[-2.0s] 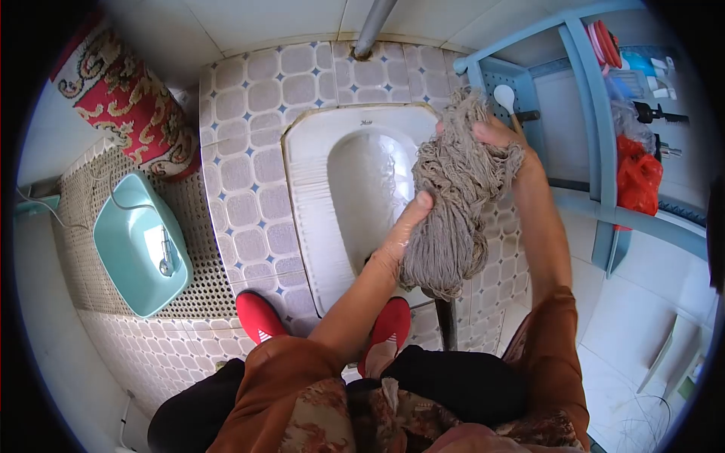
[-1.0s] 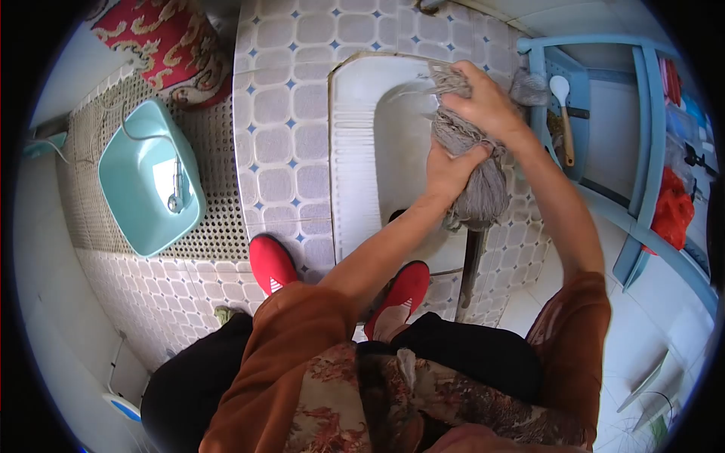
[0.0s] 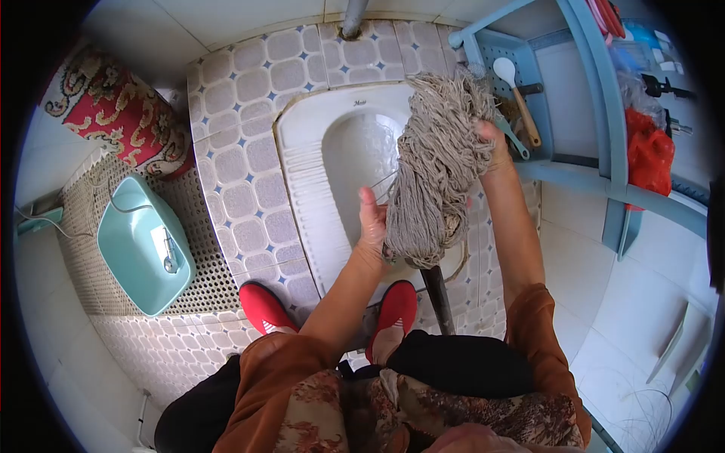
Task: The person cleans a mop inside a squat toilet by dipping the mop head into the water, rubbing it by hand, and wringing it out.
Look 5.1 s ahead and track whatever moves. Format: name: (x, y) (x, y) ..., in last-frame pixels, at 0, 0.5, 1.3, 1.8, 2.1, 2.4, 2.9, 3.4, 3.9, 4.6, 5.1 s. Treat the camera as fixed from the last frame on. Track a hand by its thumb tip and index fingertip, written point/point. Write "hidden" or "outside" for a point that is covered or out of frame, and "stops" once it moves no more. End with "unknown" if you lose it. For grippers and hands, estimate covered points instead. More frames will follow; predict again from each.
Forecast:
grey string mop with wooden handle: (435, 181) (437, 184) (395, 170) (427, 184) (419, 183) (423, 181) (418, 200) (394, 196) (365, 188) (362, 197) (373, 190)
left hand: (356, 184)/(426, 173) (446, 209)/(446, 193) (425, 180)/(388, 162) (430, 154)/(396, 127) (421, 153)/(412, 136) (421, 156)/(423, 142) (436, 158)/(417, 137) (389, 159)/(371, 145) (364, 165)/(341, 152) (354, 164)/(339, 153) (382, 161)/(350, 151)
right hand: (473, 121)/(450, 108) (424, 120)/(416, 109) (363, 132)/(380, 102) (415, 105)/(415, 103) (412, 96)/(400, 69) (401, 118)/(361, 106) (349, 117)/(374, 125) (336, 115)/(336, 107) (385, 82)/(374, 60) (372, 164)/(369, 149) (398, 181)/(391, 185)

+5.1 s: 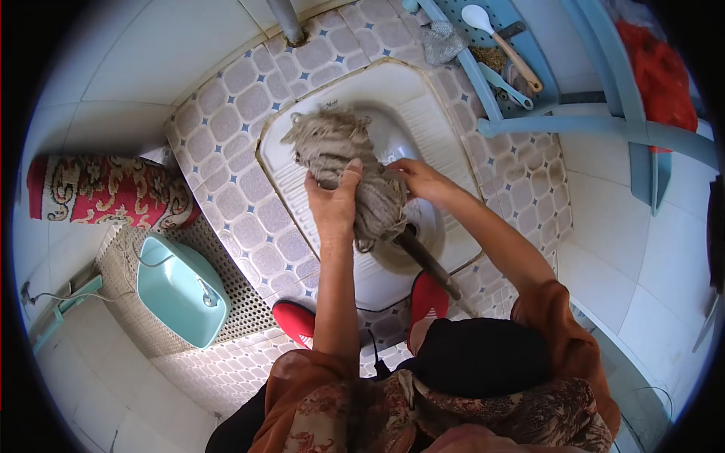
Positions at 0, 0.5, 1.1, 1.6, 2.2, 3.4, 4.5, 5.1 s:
grey string mop with wooden handle: (365, 190) (393, 168) (389, 178) (381, 166) (389, 164) (400, 163) (383, 160) (381, 169)
left hand: (358, 163)/(329, 159) (372, 151)/(351, 133) (378, 147)/(375, 126) (331, 139)/(338, 134) (334, 121)/(331, 116) (392, 152)/(393, 124) (375, 192)/(396, 188) (330, 155)/(335, 145)
right hand: (391, 172)/(387, 177) (422, 238)/(436, 199) (447, 258)/(454, 247) (464, 248)/(468, 242) (471, 250)/(492, 248) (436, 212)/(453, 248) (442, 254)/(453, 260) (463, 247)/(473, 262)

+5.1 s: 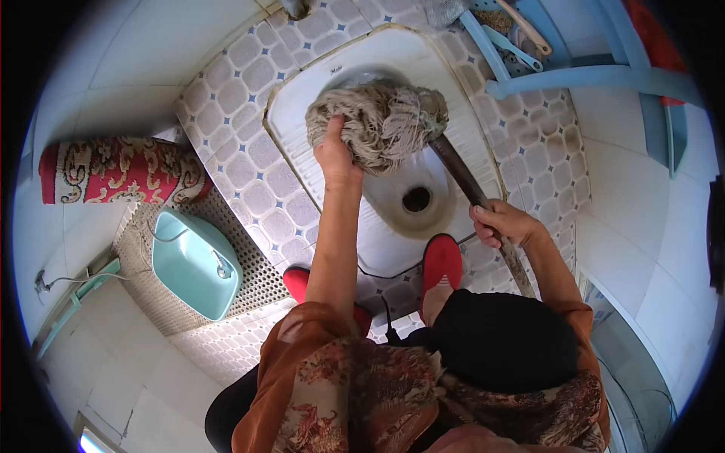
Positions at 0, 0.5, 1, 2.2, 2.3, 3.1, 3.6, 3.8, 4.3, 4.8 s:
grey string mop with wooden handle: (385, 127) (394, 118) (394, 116) (403, 128) (399, 131) (356, 115) (401, 124) (401, 122) (388, 133) (395, 132)
left hand: (334, 116)/(339, 107) (376, 110)/(360, 92) (384, 96)/(378, 91) (370, 89)/(357, 87) (365, 86)/(353, 89) (308, 71)/(319, 75) (381, 87)/(361, 78) (391, 115)/(365, 92) (390, 89)/(379, 94) (381, 90)/(366, 80)
right hand: (473, 207)/(485, 223) (447, 203)/(465, 223) (440, 193)/(457, 211) (478, 235)/(488, 234) (467, 241)/(478, 242) (483, 222)/(492, 212) (493, 221)/(508, 221) (485, 234)/(498, 243) (477, 212)/(490, 232) (458, 225)/(472, 217)

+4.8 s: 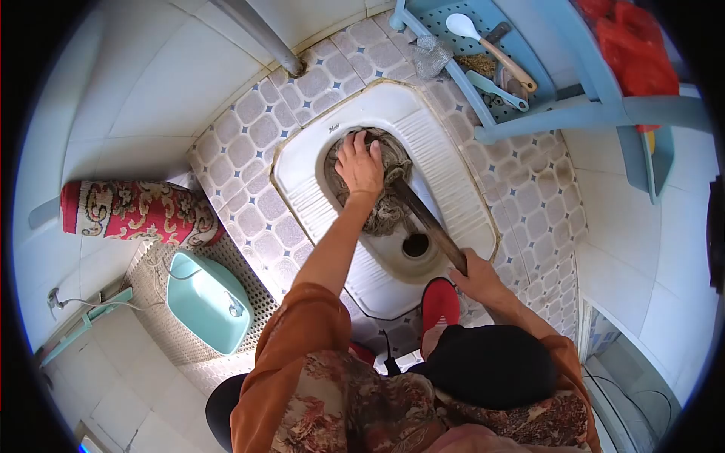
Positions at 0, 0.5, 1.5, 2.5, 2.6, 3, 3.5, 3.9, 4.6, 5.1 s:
grey string mop with wooden handle: (389, 187) (380, 180) (366, 178) (379, 175) (380, 175) (380, 175) (374, 176) (387, 200) (378, 183) (374, 170)
left hand: (375, 147)/(362, 137) (368, 214)/(374, 218) (324, 164)/(322, 161) (384, 149)/(374, 138) (384, 149)/(374, 138) (368, 145)/(355, 142) (345, 192)/(343, 178) (391, 179)/(361, 147) (390, 156)/(368, 133) (369, 208)/(370, 188)
right hand: (450, 270)/(464, 261) (487, 284)/(493, 281) (479, 263)/(489, 283) (449, 250)/(463, 274) (448, 255)/(461, 278) (462, 274)/(469, 287) (464, 269)/(476, 276) (466, 282)/(483, 286) (444, 261)/(461, 275) (443, 256)/(463, 257)

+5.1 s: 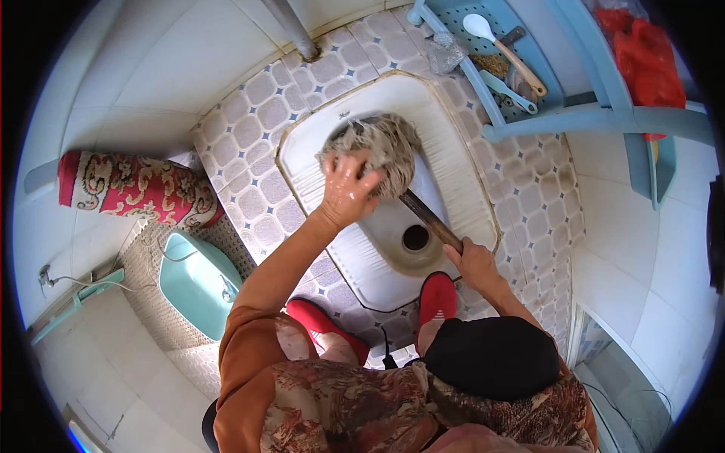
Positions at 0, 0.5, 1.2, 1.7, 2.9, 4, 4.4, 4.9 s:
grey string mop with wooden handle: (383, 159) (390, 179) (382, 167) (386, 170) (388, 189) (388, 189) (376, 170) (367, 171)
left hand: (376, 195)/(379, 175) (410, 189)/(404, 162) (395, 137)/(392, 136) (399, 204)/(392, 172) (408, 200)/(398, 168) (359, 133)/(358, 133) (324, 145)/(352, 140) (304, 162)/(320, 145)
right hand: (445, 249)/(464, 252) (454, 267)/(474, 269) (440, 259)/(459, 264) (441, 260)/(460, 264) (445, 281)/(464, 284) (467, 305)/(478, 305) (481, 312)/(494, 309) (486, 278)/(489, 280)

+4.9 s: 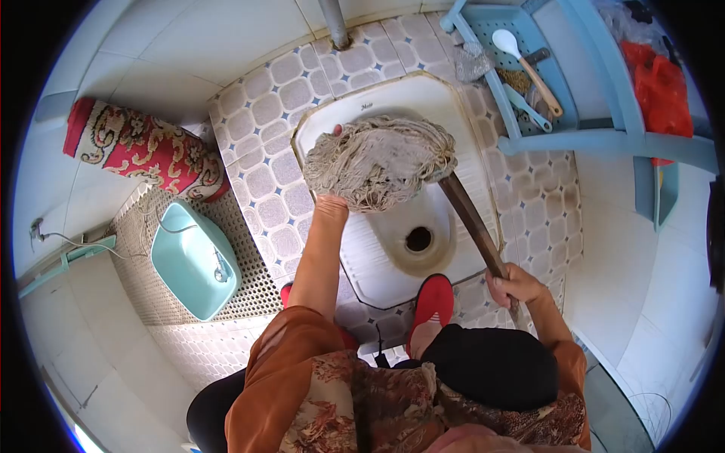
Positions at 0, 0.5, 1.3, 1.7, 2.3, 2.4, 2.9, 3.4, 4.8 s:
grey string mop with wooden handle: (385, 163) (400, 149) (405, 155) (404, 158) (405, 161) (406, 161) (401, 158) (410, 181) (441, 178)
left hand: (322, 147)/(340, 132) (397, 146)/(375, 133) (402, 128)/(393, 118) (419, 173)/(399, 157) (402, 118)/(391, 130) (394, 117)/(386, 130) (415, 178)/(395, 182) (399, 168)/(425, 161) (466, 184)/(456, 164)
right hand: (489, 282)/(491, 285) (459, 261)/(463, 230) (462, 260)/(467, 225) (467, 274)/(471, 240) (468, 263)/(472, 227) (469, 263)/(474, 227) (477, 274)/(485, 259) (483, 302)/(488, 280) (407, 144)/(418, 103)

